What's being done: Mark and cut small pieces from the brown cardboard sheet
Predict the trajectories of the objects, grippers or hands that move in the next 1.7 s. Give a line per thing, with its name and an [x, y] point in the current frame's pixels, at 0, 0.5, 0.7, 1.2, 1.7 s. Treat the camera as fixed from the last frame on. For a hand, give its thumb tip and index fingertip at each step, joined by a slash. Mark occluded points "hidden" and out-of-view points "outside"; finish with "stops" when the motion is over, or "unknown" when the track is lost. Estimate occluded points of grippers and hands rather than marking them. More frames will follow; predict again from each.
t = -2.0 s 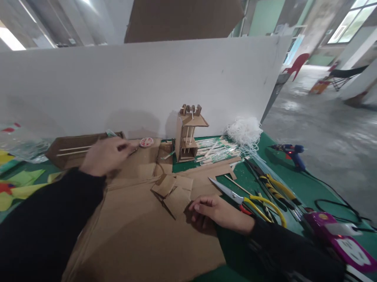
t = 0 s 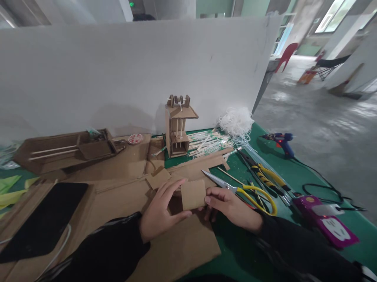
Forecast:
small square cardboard piece: [193, 194] [196, 188] [197, 186] [205, 175] [201, 181]
small square cardboard piece: [158, 179] [158, 179] [158, 179] [159, 179] [173, 185]
left hand: [189, 211]/[184, 181] [182, 200]/[185, 183] [181, 198]/[185, 193] [160, 186]/[161, 167] [170, 196]/[172, 168]
right hand: [204, 198]/[203, 206] [204, 196]/[204, 202] [205, 193]/[205, 199] [211, 183]/[214, 189] [206, 190]/[209, 193]

